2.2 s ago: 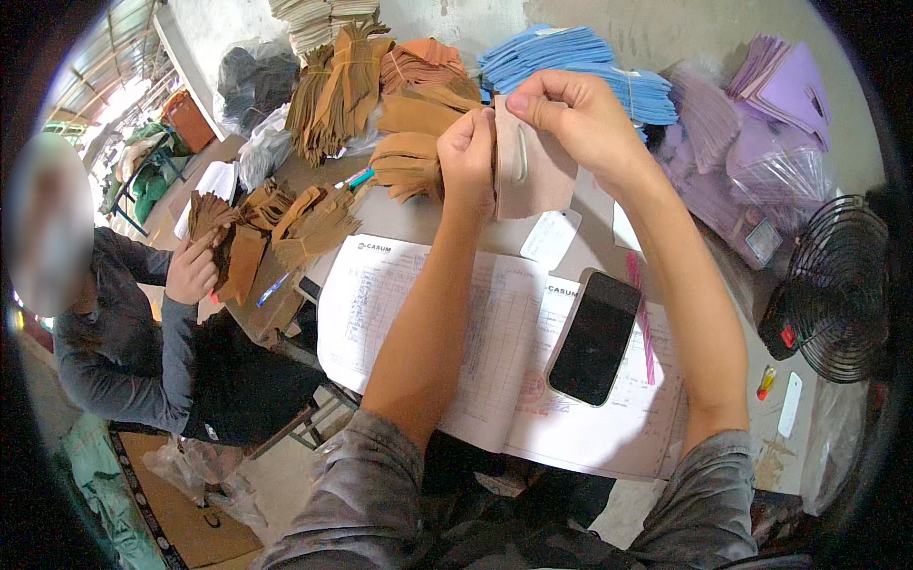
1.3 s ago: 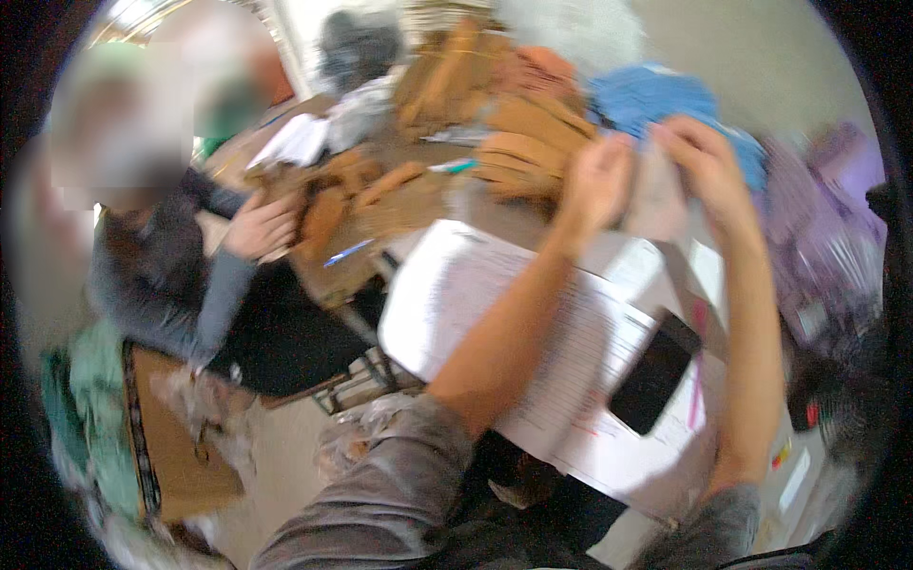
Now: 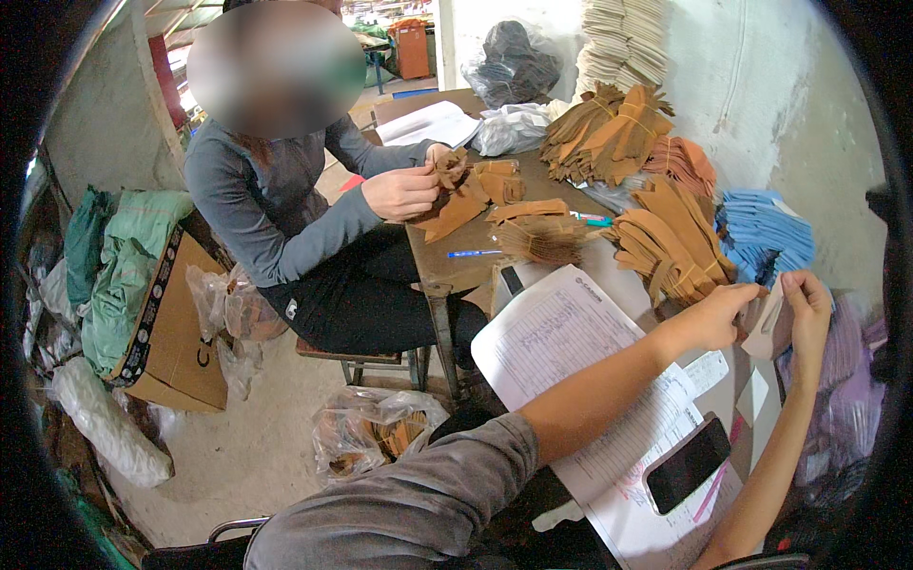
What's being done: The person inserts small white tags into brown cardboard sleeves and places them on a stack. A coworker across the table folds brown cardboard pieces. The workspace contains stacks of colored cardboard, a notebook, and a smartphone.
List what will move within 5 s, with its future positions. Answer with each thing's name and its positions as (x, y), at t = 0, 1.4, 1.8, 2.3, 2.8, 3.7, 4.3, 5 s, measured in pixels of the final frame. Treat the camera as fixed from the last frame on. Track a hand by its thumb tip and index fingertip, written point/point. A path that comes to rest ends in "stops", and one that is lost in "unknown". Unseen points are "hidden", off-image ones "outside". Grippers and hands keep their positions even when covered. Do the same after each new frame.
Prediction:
stack of off-white tags with brown band: (765, 322) (769, 327) (771, 330) (772, 323) (764, 321) (741, 339) (741, 343) (733, 339)
left hand: (738, 331)/(764, 295) (744, 337)/(766, 296) (752, 356)/(771, 303) (751, 352)/(763, 303) (752, 354)/(755, 308) (754, 303)/(744, 310) (751, 302)/(747, 322) (742, 301)/(739, 322)
right hand: (788, 275)/(788, 289) (794, 279)/(788, 291) (797, 281)/(791, 291) (804, 280)/(802, 285) (787, 285)/(791, 293) (760, 310)/(766, 310) (757, 322)/(761, 319) (749, 318)/(758, 321)

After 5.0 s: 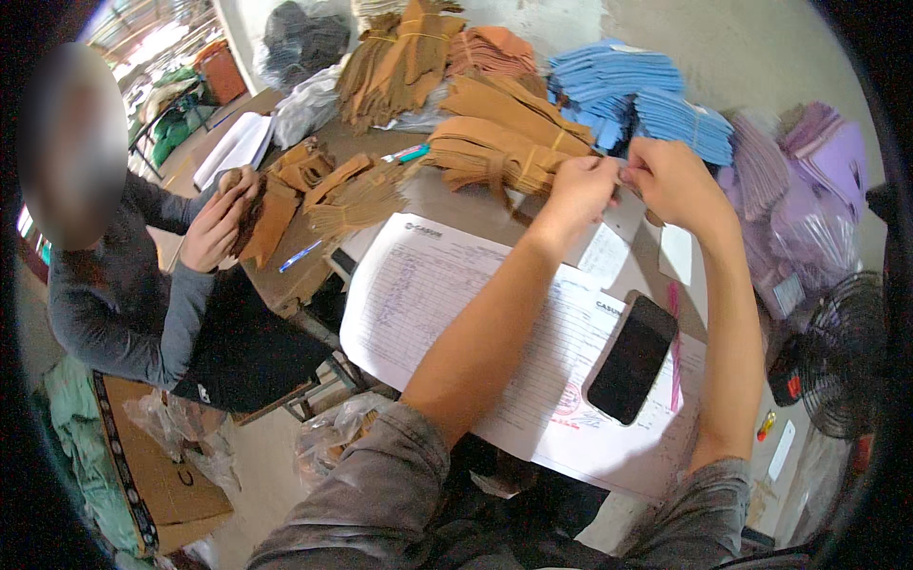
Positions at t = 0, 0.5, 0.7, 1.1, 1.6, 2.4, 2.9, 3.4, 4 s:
left hand: (614, 160)/(622, 183) (612, 161)/(625, 177) (613, 160)/(626, 176) (613, 159)/(624, 178) (612, 154)/(617, 178) (618, 153)/(622, 160) (626, 164)/(628, 164) (620, 164)/(615, 154) (618, 164)/(619, 163)
right hand: (629, 175)/(642, 173) (626, 175)/(640, 176) (637, 199)/(658, 194) (661, 210)/(672, 205) (654, 184)/(663, 175) (657, 188)/(659, 178) stops

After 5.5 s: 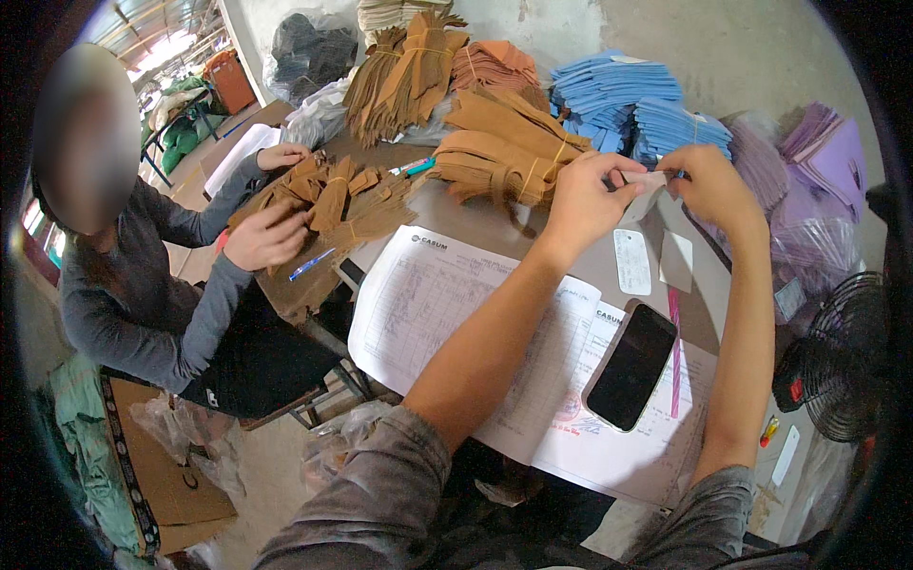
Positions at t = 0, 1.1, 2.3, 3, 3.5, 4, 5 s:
stack of off-white tags with brown band: (642, 192) (643, 182) (643, 186) (640, 185) (631, 164) (642, 163) (634, 169)
left hand: (637, 192)/(636, 171) (635, 185)/(626, 180) (637, 197)/(623, 186) (625, 202)/(620, 174) (610, 157)/(613, 145) (610, 137)/(624, 142) (600, 134)/(619, 141)
right hand: (676, 186)/(663, 173) (658, 185)/(650, 156) (658, 204)/(647, 141) (661, 190)/(642, 145) (647, 165)/(639, 129) (647, 140)/(638, 134) (640, 143)/(645, 140)

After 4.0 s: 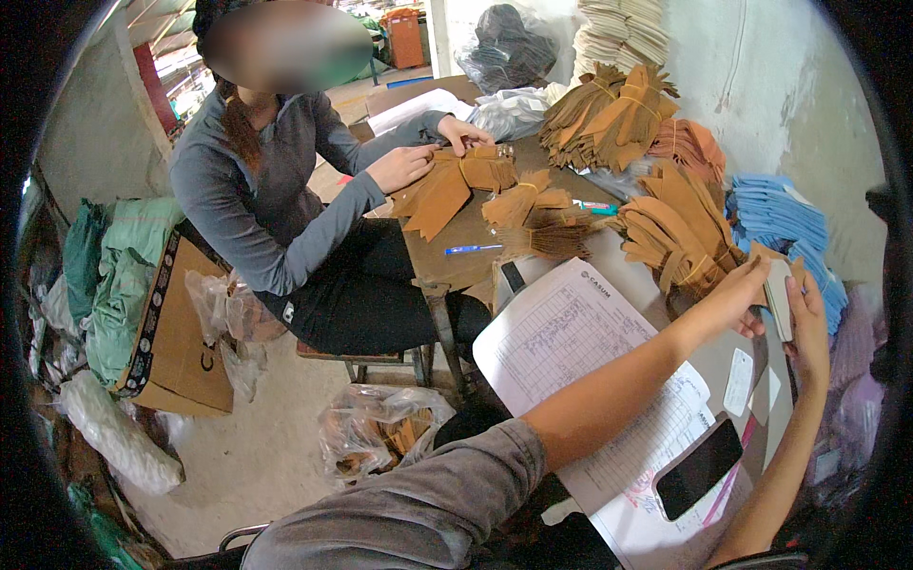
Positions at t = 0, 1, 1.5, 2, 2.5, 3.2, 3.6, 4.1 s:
stack of off-white tags with brown band: (778, 296) (770, 298) (768, 292) (768, 277) (776, 274) (772, 266) (770, 261) (766, 254)
left hand: (764, 262)/(771, 271) (759, 257)/(768, 269) (755, 261)/(767, 268) (746, 245)/(766, 247) (754, 245)/(769, 239) (756, 255)/(752, 231) (753, 253)/(744, 217) (747, 259)/(750, 270)
right hand: (790, 278)/(783, 269) (784, 278)/(786, 276) (766, 313)/(786, 277) (769, 295)/(786, 267) (772, 286)/(791, 258) (766, 276)/(790, 262) (763, 272)/(787, 257) (763, 268)/(786, 244)

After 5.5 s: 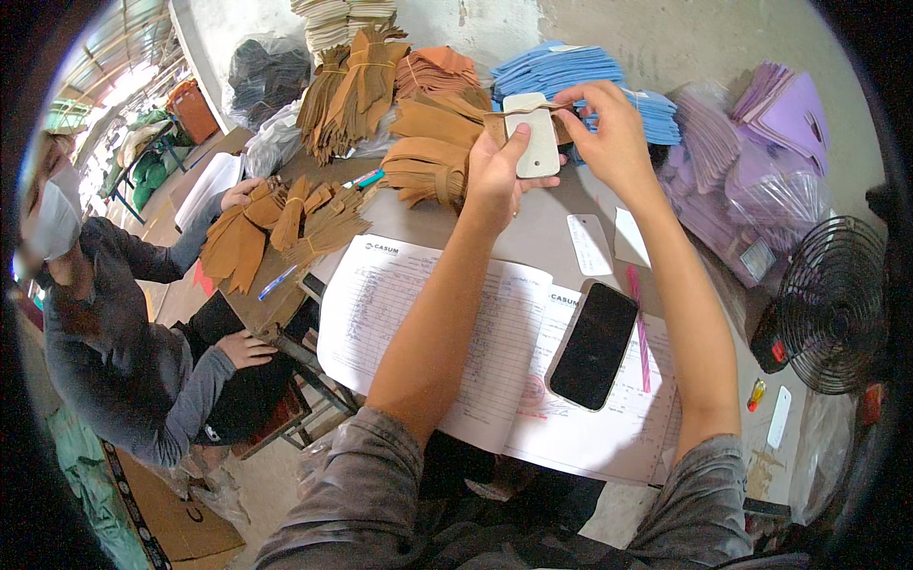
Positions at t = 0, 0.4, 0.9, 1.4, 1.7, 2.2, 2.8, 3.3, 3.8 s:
stack of off-white tags with brown band: (531, 134) (525, 134) (532, 136) (551, 152) (572, 138) (563, 152) (541, 160) (543, 165) (555, 163)
left hand: (524, 123)/(532, 116) (519, 126)/(528, 120) (509, 122)/(527, 121) (526, 126)/(543, 130) (547, 127)/(557, 128) (549, 124)/(560, 116) (514, 120)/(548, 119) (514, 115)/(541, 118) (534, 119)/(554, 122)
right hand: (565, 112)/(564, 96) (563, 122)/(561, 118) (567, 129)/(566, 123) (571, 113)/(572, 116) (598, 104)/(590, 114) (578, 109)/(571, 121) (558, 123)/(553, 137) (555, 122)/(550, 137) (574, 118)/(570, 127)

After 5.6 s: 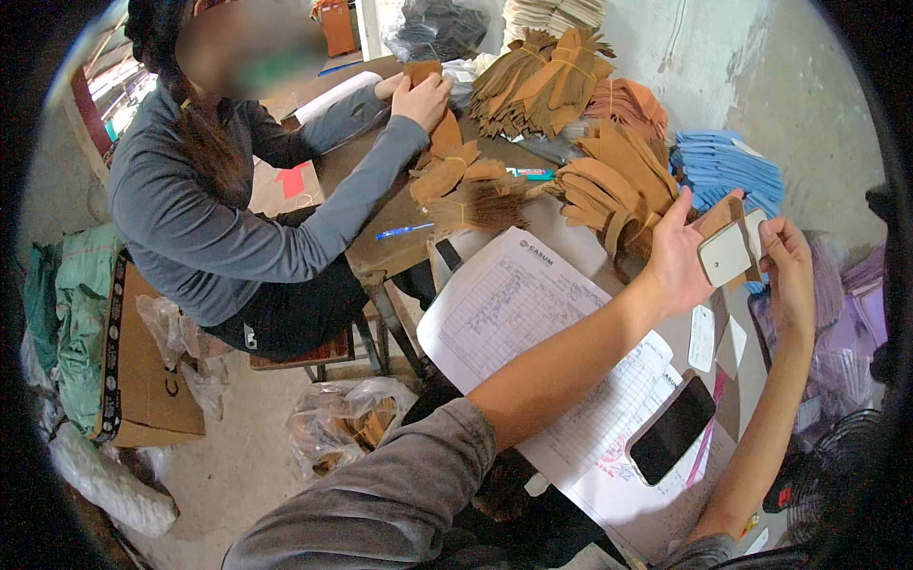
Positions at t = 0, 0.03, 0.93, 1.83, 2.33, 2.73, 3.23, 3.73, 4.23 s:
stack of off-white tags with brown band: (732, 248) (732, 247) (708, 288) (792, 216) (790, 221) (792, 252) (799, 256) (779, 245) (775, 257)
left hand: (686, 186)/(739, 190) (685, 185)/(739, 190) (672, 181)/(729, 185) (700, 191)/(746, 199) (702, 196)/(742, 202) (699, 199)/(735, 206) (692, 206)/(716, 209) (708, 253)/(718, 252) (711, 252)/(719, 255)
right hand: (767, 223)/(765, 235) (771, 222)/(768, 235) (738, 258)/(736, 260) (827, 231)/(816, 218) (829, 234)/(820, 210) (823, 242)/(814, 225) (819, 241)/(809, 225) (815, 234)/(806, 228) (810, 239)/(800, 240)

